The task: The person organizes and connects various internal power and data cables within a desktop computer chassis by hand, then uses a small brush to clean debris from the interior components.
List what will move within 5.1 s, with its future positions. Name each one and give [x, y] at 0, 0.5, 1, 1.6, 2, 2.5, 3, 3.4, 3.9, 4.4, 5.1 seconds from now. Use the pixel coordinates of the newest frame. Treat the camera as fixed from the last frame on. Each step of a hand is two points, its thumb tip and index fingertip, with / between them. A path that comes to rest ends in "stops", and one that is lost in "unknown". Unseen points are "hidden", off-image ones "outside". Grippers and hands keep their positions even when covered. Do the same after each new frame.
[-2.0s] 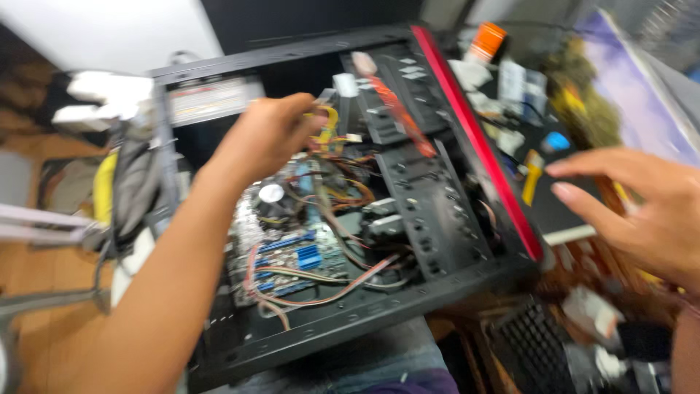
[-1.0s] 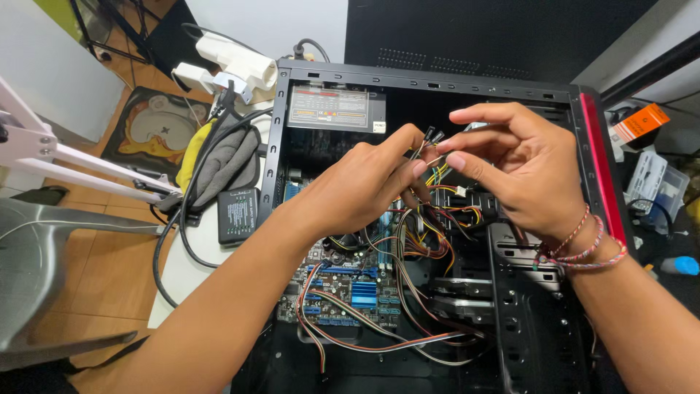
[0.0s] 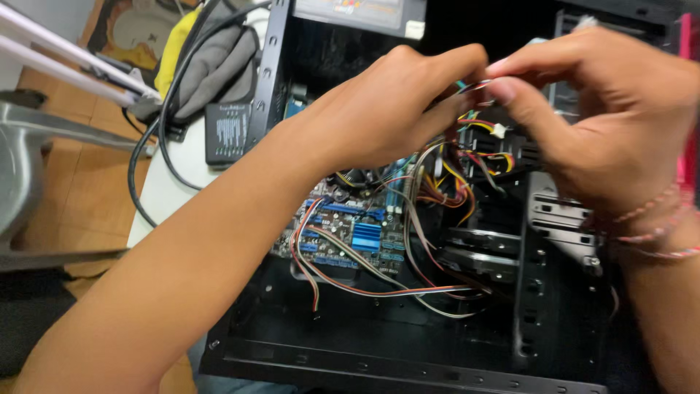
bundle of thin front-panel wires with black connectors: [472, 88] [476, 106] [467, 119] [461, 127] [442, 137] [434, 143] [434, 144] [439, 146] [442, 145] [445, 147] [444, 129]
multicolored ribbon cable: [313, 271] [313, 271] [313, 271] [313, 271] [313, 271] [331, 285] [327, 277] [329, 277] [332, 278] [332, 324] [339, 325]
left hand: [470, 102]/[472, 81] [451, 119]/[461, 100] [460, 137]/[459, 114] [456, 150]/[456, 107] [450, 148]/[443, 89] [306, 228]/[297, 224] [308, 224]/[308, 212] [307, 213]/[310, 205] [322, 210]/[317, 214] [324, 281]/[314, 284] [336, 272]/[332, 270]
right hand: [506, 92]/[516, 76] [514, 113]/[524, 100] [491, 120]/[500, 103] [469, 135]/[484, 96] [449, 155]/[449, 120] [456, 153]/[456, 138] [454, 153]/[455, 140] [458, 153]/[460, 141] [464, 154]/[462, 142] [465, 153]/[463, 142] [466, 138]/[469, 125]

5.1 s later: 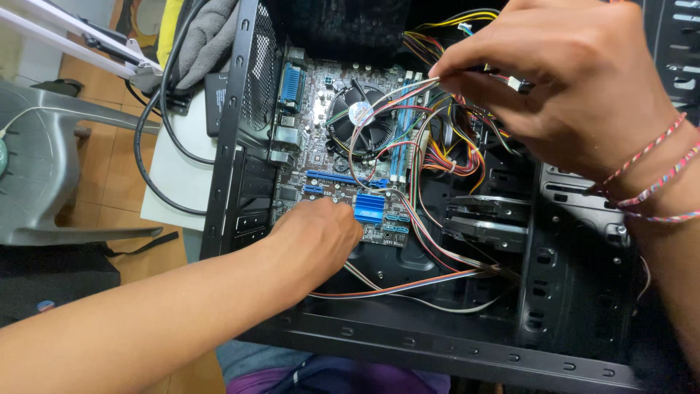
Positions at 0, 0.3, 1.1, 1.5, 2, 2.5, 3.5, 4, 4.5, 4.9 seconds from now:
bundle of thin front-panel wires with black connectors: [429, 82] [429, 75] outside [478, 12] [483, 9] outside outside [465, 25] [401, 140] [343, 200]
multicolored ribbon cable: [339, 295] [329, 288] [313, 292] stops
left hand: [335, 243]/[332, 242] [357, 264]/[332, 246] [472, 13]/[474, 2] [465, 19]/[461, 6] [474, 14]/[477, 38] [468, 7]/[471, 18] [466, 16]/[453, 25] [454, 1]/outside [377, 138]/[373, 126] [363, 86]/[351, 64]
right hand: [454, 90]/[455, 75] [461, 76]/[461, 62] [498, 53]/outside [494, 28]/outside [508, 6]/outside [506, 10]/outside outside [479, 76]/[479, 44] [413, 207]/[395, 184] [375, 256]/[365, 242]

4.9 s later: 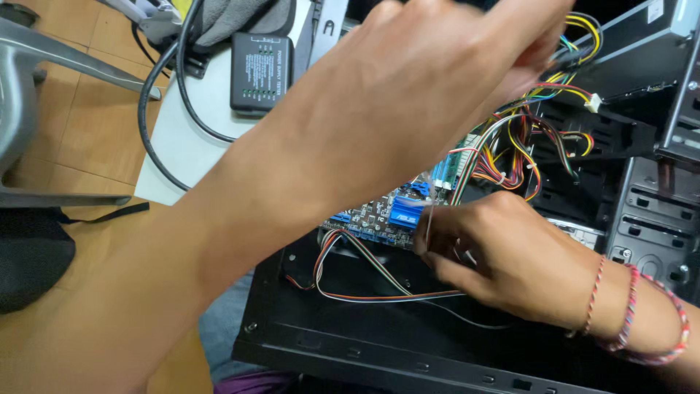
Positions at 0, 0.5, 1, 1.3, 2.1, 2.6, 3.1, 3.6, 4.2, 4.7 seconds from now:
bundle of thin front-panel wires with black connectors: [431, 206] [418, 203] [412, 205] [410, 204] [497, 121] [499, 122] [499, 116] [521, 111] [560, 77] [566, 61]
left hand: [520, 83]/[513, 54] [510, 119]/[508, 81] [498, 96]/[510, 74] [481, 105]/[487, 86] [478, 109]/[477, 90] [486, 114]/[484, 88] [486, 116]/[482, 91] [509, 122]/[500, 98] [541, 90]/[536, 67] [547, 73]/[543, 46]
right hand: [438, 265]/[425, 249] [420, 245]/[415, 231] [418, 241]/[416, 228] [420, 243]/[416, 235] [429, 246]/[423, 236] [428, 251]/[424, 241] [426, 247]/[428, 246] [433, 234]/[447, 225] [581, 110]/[605, 59] [595, 78]/[596, 51]

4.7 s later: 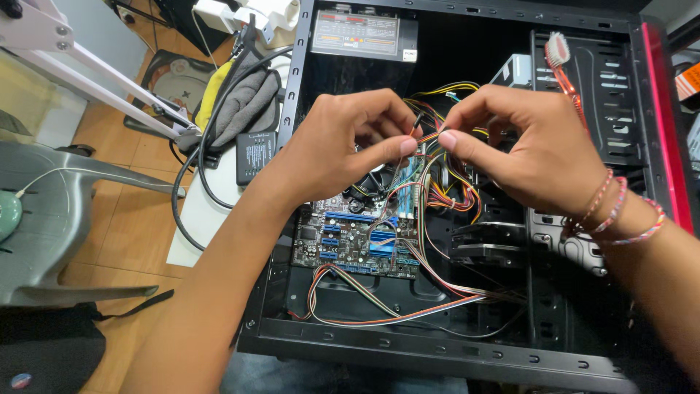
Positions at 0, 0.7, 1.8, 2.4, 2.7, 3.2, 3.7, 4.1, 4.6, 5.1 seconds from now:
bundle of thin front-panel wires with black connectors: [427, 139] [425, 161] [423, 180] [422, 182] [421, 184] [419, 186] [423, 185] [422, 186] [426, 186] [431, 203]
left hand: [414, 148]/[411, 134] [419, 177]/[405, 165] [411, 198]/[399, 186] [414, 203]/[395, 189] [414, 203]/[394, 188] [411, 206]/[396, 191] [412, 192]/[395, 175] [407, 198]/[388, 179] [398, 199]/[377, 180] [389, 210]/[372, 194]
right hand: [447, 146]/[447, 130] [444, 154]/[447, 140] [448, 181]/[434, 167] [447, 181]/[436, 169] [448, 182]/[436, 170] [446, 192]/[438, 176] [453, 224]/[446, 206] [419, 284]/[416, 276] [404, 288]/[410, 279] [410, 283]/[403, 267]

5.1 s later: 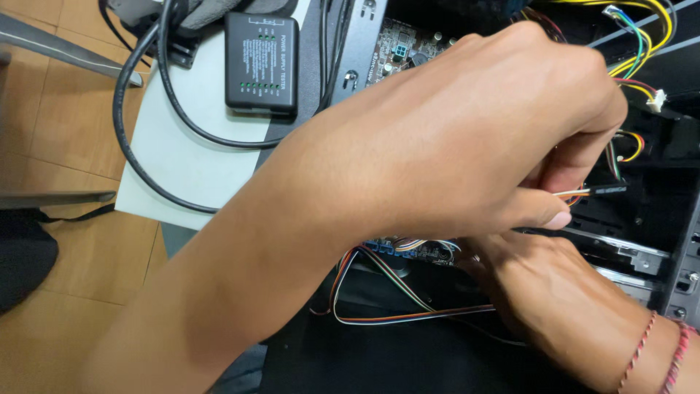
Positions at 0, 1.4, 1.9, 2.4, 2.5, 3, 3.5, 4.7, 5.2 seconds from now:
bundle of thin front-panel wires with black connectors: [580, 193] [600, 203] [600, 210] [603, 212] [600, 212] [590, 210] [585, 210] [521, 175] [554, 150]
left hand: [541, 206]/[527, 174] [572, 133]/[562, 131] [567, 146]/[574, 141] [575, 145]/[578, 151] [572, 143]/[578, 149] [566, 140]/[575, 148] [581, 126]/[582, 132] [531, 189]/[527, 155] [538, 185]/[520, 147]
right hand: [473, 274]/[466, 249] [466, 276]/[453, 263] [476, 285]/[454, 268] [500, 283]/[486, 274] [493, 283]/[481, 269] [483, 283]/[467, 268] [472, 275]/[462, 264] [458, 269]/[450, 257] [480, 238]/[488, 221]

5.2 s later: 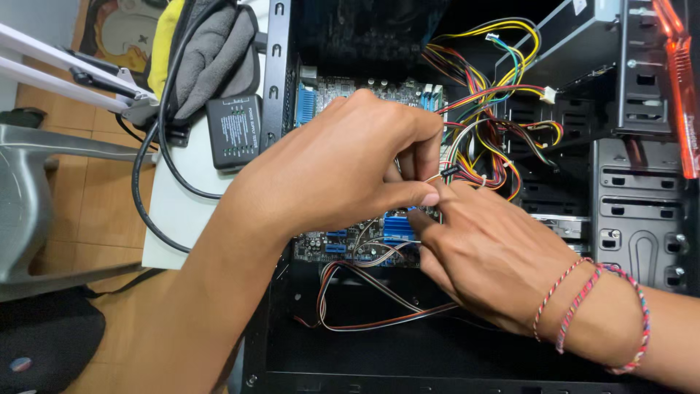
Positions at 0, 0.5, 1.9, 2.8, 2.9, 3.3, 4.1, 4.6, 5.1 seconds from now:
bundle of thin front-panel wires with black connectors: [440, 175] [439, 172] [447, 165] [448, 172] [449, 172] [450, 170] [442, 160] [458, 159] [456, 172]
left hand: [436, 204]/[414, 178] [437, 198]/[425, 173] [441, 192]/[419, 164] [441, 194]/[419, 166] [441, 194]/[419, 167] [443, 192]/[420, 164] [449, 190]/[420, 167] [448, 188]/[425, 155] [415, 212]/[417, 186]
right hand: [425, 253]/[430, 236] [414, 268]/[429, 250] [423, 272]/[424, 261] [418, 270]/[416, 240] [418, 270]/[415, 240] [423, 269]/[414, 238] [417, 251]/[407, 232] [485, 172]/[514, 131] [523, 140]/[508, 114]

